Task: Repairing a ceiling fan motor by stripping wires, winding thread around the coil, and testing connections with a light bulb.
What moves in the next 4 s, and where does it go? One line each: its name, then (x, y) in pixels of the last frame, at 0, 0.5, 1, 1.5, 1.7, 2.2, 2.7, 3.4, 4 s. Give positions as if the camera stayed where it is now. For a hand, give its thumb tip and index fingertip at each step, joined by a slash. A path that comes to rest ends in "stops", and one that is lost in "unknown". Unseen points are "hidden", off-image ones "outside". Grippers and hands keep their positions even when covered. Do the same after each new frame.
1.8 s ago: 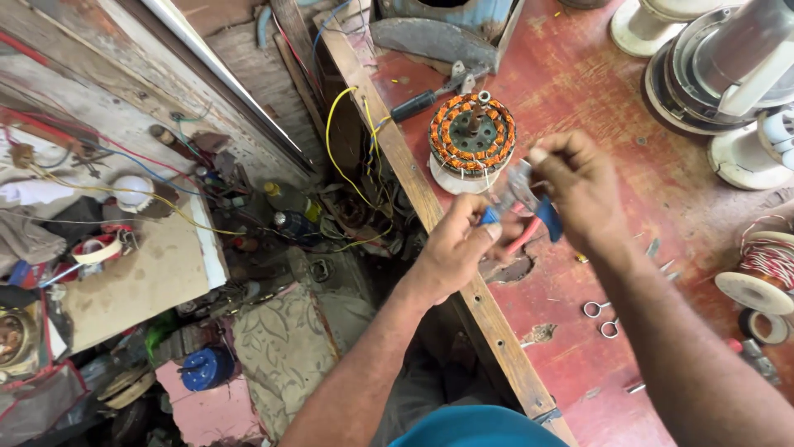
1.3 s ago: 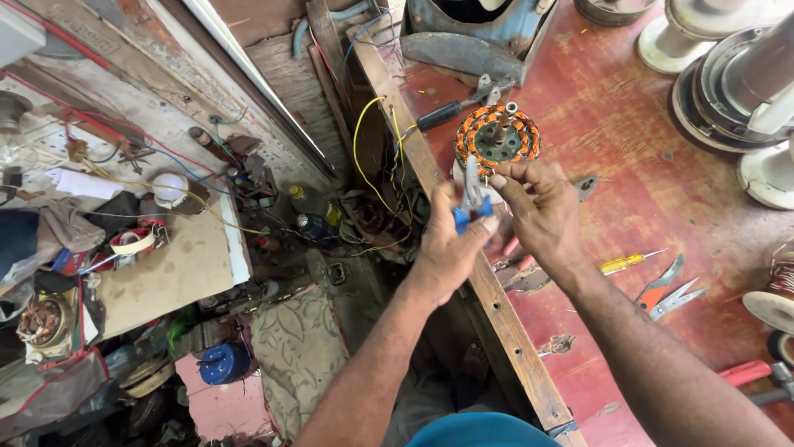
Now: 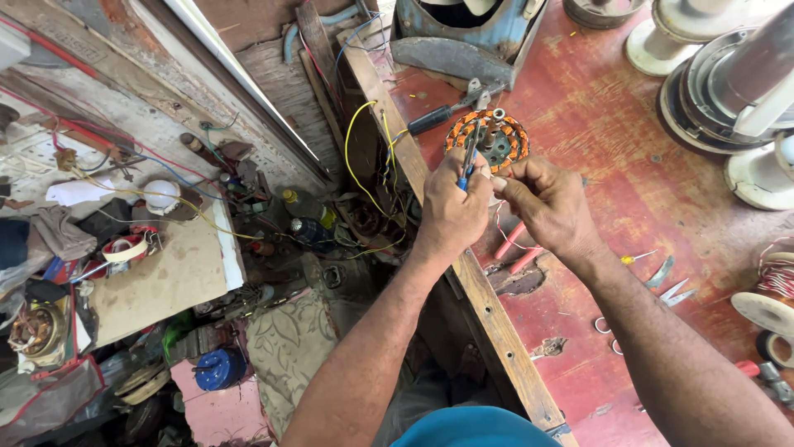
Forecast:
blue-handled wire stripper: (469, 159) (503, 192) (537, 202) (560, 198) (563, 191) (578, 179) (580, 194) (626, 198) (629, 189)
red and white twisted wire piece: (502, 227) (531, 248) (562, 257) (576, 250) (578, 242) (583, 230) (578, 237) (595, 286) (580, 290)
left hand: (485, 169)/(482, 168) (515, 193)/(509, 179) (524, 229)/(524, 194) (548, 224)/(544, 189) (542, 215)/(545, 181) (547, 203)/(566, 163) (552, 211)/(571, 183) (631, 225)/(633, 209) (629, 225)/(635, 214)
right hand: (501, 184)/(503, 184) (550, 173)/(550, 175) (583, 186)/(583, 192) (594, 186)/(590, 191) (597, 181)/(594, 184) (613, 178)/(613, 182) (615, 191)/(618, 197) (636, 241)/(645, 242) (629, 252)/(627, 248)

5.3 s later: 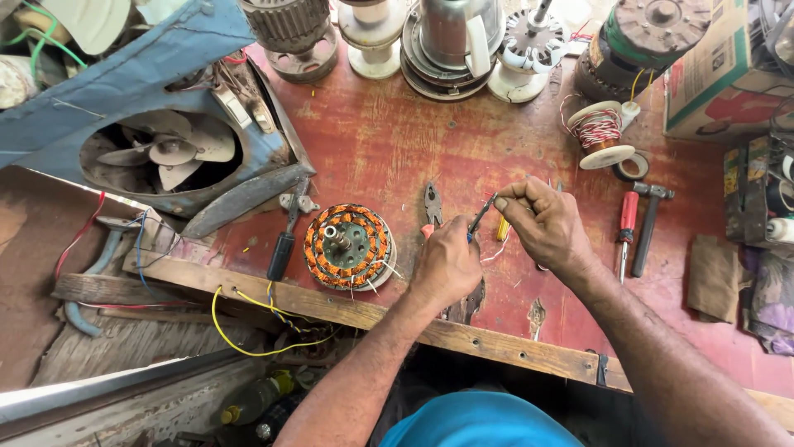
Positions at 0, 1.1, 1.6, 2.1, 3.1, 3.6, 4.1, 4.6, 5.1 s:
blue-handled wire stripper: (480, 216) (299, 202) (394, 153) (405, 138) (553, 188) (556, 139) (413, 92) (356, 116) (459, 144)
red and white twisted wire piece: (500, 251) (421, 288) (503, 248) (561, 216) (677, 210) (596, 166) (529, 135) (535, 150) (610, 199)
orange-wound fan stator on white base: (346, 246) (352, 242) (442, 196) (491, 158) stops
left hand: (475, 241)/(470, 222) (315, 214)/(308, 219) (414, 175)/(403, 174) (429, 141)/(414, 148) (572, 205)/(564, 195) (598, 151)/(590, 149) (465, 102)/(449, 96) (397, 126)/(386, 120) (471, 144)/(462, 141)
right hand: (500, 202)/(503, 198) (387, 220)/(397, 224) (477, 179)/(485, 180) (561, 140)/(559, 146) outside (604, 166)/(595, 154) (592, 170)/(592, 161) (697, 170)/(701, 162) (599, 132)/(599, 117)

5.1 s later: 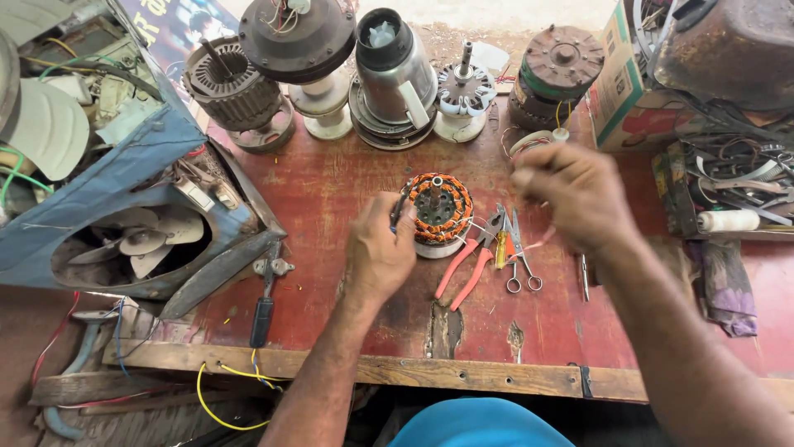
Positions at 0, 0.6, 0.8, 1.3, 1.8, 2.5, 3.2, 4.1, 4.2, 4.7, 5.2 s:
blue-handled wire stripper: (399, 207) (446, 209) (443, 211) (435, 213) (469, 239) (461, 244) (434, 252) (453, 253) (452, 256) (451, 258) (449, 263)
red and white twisted wire piece: (543, 236) (475, 279) (472, 283) (484, 277) (486, 271) (479, 274) (480, 277) (475, 272) (468, 277) stops
left hand: (410, 206)/(402, 205) (464, 220)/(461, 221) (463, 220)/(460, 225) (457, 224)/(453, 227) (455, 264)/(454, 226) (459, 270)/(454, 252) (441, 259)/(442, 249) (443, 280)/(446, 249) (442, 282)/(450, 252) stops
right hand: (521, 178)/(518, 166) (477, 238)/(476, 227) (475, 234)/(475, 225) (479, 225)/(476, 225) (495, 222)/(494, 221) (486, 235)/(485, 235) (480, 232)/(482, 228) (478, 245)/(476, 240) (478, 245)/(475, 243) stops

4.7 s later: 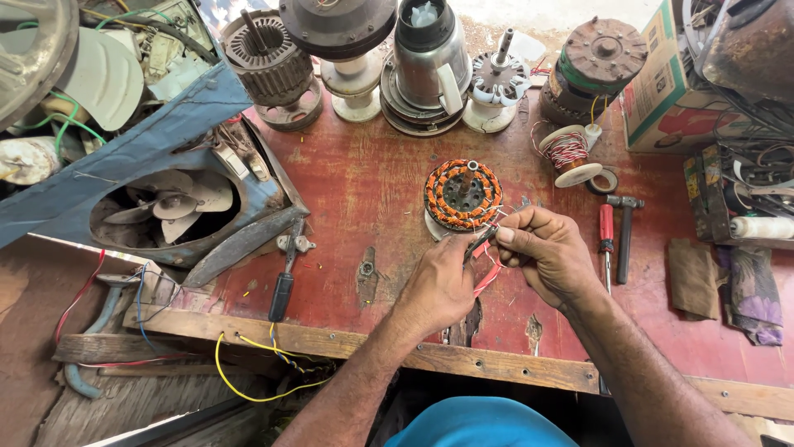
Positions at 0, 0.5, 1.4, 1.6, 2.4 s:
blue-handled wire stripper: (481, 238) (479, 243) (456, 248) (404, 208) (400, 228)
left hand: (467, 264)/(477, 234) (467, 267)/(476, 236) (464, 250)/(470, 239) (414, 223)/(396, 202) (501, 218)/(507, 213)
right hand: (507, 231)/(505, 231) (506, 231)/(504, 231) (492, 232)/(504, 233) (512, 215)/(516, 211) (516, 226)/(511, 219)

